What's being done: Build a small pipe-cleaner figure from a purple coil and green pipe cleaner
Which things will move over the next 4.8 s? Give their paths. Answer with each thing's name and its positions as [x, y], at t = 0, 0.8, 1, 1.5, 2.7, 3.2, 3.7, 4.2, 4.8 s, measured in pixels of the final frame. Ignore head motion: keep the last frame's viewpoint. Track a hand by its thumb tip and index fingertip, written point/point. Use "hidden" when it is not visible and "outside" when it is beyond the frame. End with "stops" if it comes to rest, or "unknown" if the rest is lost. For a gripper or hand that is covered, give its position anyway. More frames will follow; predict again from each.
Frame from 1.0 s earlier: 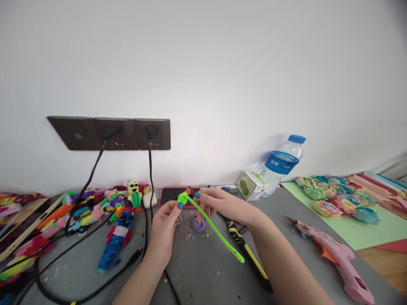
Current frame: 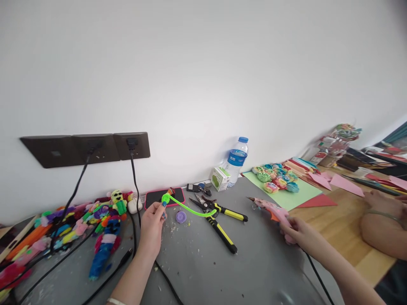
pink hot glue gun: [277, 213] [197, 199] [200, 202] [199, 204] stops
left hand: [167, 202]/[162, 213] [163, 202]/[162, 207] [162, 201]/[160, 206] [164, 201]/[165, 204] [166, 201]/[166, 204] [166, 201]/[166, 204] [164, 201]/[164, 204] stops
right hand: [274, 220]/[282, 229] [194, 216]/[189, 218] [199, 214]/[193, 222] [196, 215]/[192, 224] [196, 214]/[201, 232] [196, 216]/[199, 230] [195, 216]/[200, 232] [195, 217]/[196, 230] [194, 217]/[194, 229]

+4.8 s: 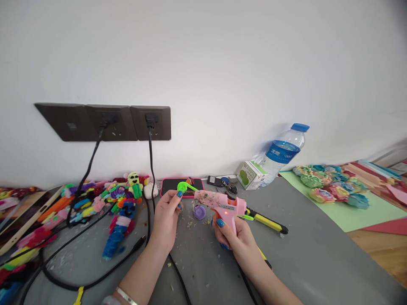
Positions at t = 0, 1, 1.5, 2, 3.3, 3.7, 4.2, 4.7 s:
green pipe cleaner with coiled end: [182, 186] [182, 186] [184, 187] [184, 188] [199, 194] [198, 195] [194, 194] [193, 193]
pink hot glue gun: [222, 204] [344, 191] [318, 222] hidden [314, 227] stops
left hand: [182, 192]/[180, 196] [181, 193]/[179, 194] [182, 193]/[181, 195] [183, 194]/[182, 194] [194, 198]/[192, 197] [196, 201]/[192, 200] [195, 199]/[190, 199] [194, 197]/[191, 199]
right hand: [218, 218]/[214, 229] [346, 194]/[308, 215] [303, 220]/[330, 257] [263, 207]/[272, 229] [218, 194]/[221, 199] [215, 195]/[218, 201] [213, 198]/[214, 203] [212, 199]/[210, 200]

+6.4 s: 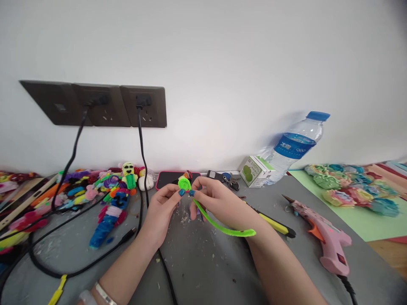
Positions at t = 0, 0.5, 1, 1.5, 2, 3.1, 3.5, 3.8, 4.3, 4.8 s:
right hand: [192, 193]/[193, 197] [189, 193]/[191, 196] [190, 194]/[193, 196] [189, 196]/[192, 197] [186, 196]/[189, 197] [202, 190]/[204, 190] [199, 195]/[199, 194] [191, 199]/[193, 198] stops

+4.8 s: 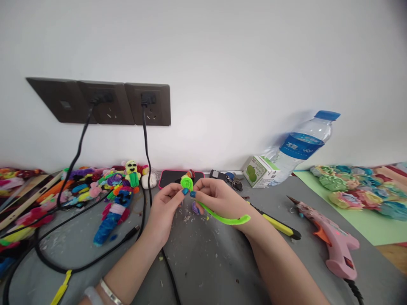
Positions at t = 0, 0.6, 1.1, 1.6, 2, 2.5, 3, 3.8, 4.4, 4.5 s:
green pipe cleaner with coiled end: [187, 183] [187, 183] [188, 183] [188, 184] [187, 183] [200, 180] [201, 197] [200, 198] [198, 191] [198, 192]
left hand: [188, 188]/[185, 191] [188, 189]/[185, 191] [189, 189]/[186, 192] [189, 189]/[187, 192] [190, 189]/[186, 192] [189, 190]/[190, 188] [194, 195]/[195, 197] [194, 195]/[194, 201] [186, 187]/[189, 185] [183, 185]/[184, 180]
right hand: [194, 198]/[195, 198] [197, 195]/[199, 196] [193, 199]/[196, 199] [192, 200]/[195, 200] [193, 198]/[196, 199] [211, 190]/[214, 193] [210, 199]/[218, 206] [209, 200]/[216, 205] [214, 196]/[217, 202] [214, 196]/[217, 201]

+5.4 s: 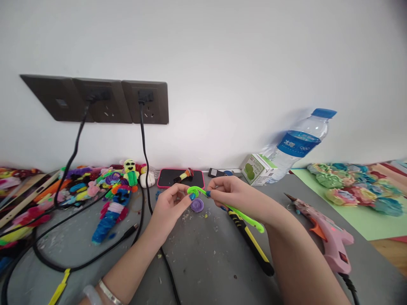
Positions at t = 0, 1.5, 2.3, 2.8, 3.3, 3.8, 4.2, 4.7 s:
right hand: [208, 195]/[212, 201] [193, 200]/[200, 204] [190, 198]/[197, 203] [191, 197]/[200, 203] [190, 199]/[199, 204] [189, 198]/[197, 202] stops

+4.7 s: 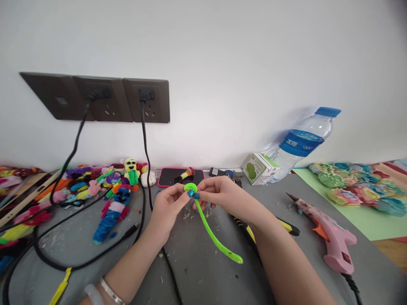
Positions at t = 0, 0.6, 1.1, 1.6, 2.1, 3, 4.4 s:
left hand: [193, 190]/[194, 194] [192, 190]/[190, 195] [193, 192]/[189, 176] [190, 189]/[193, 189] [193, 191]/[194, 196] [189, 187]/[191, 192] [191, 190]/[194, 193]
right hand: [190, 196]/[196, 201] [193, 193]/[197, 197] [200, 190]/[204, 195] [203, 197]/[206, 201] [198, 196]/[202, 198] [201, 197]/[208, 196] [202, 198]/[208, 200]

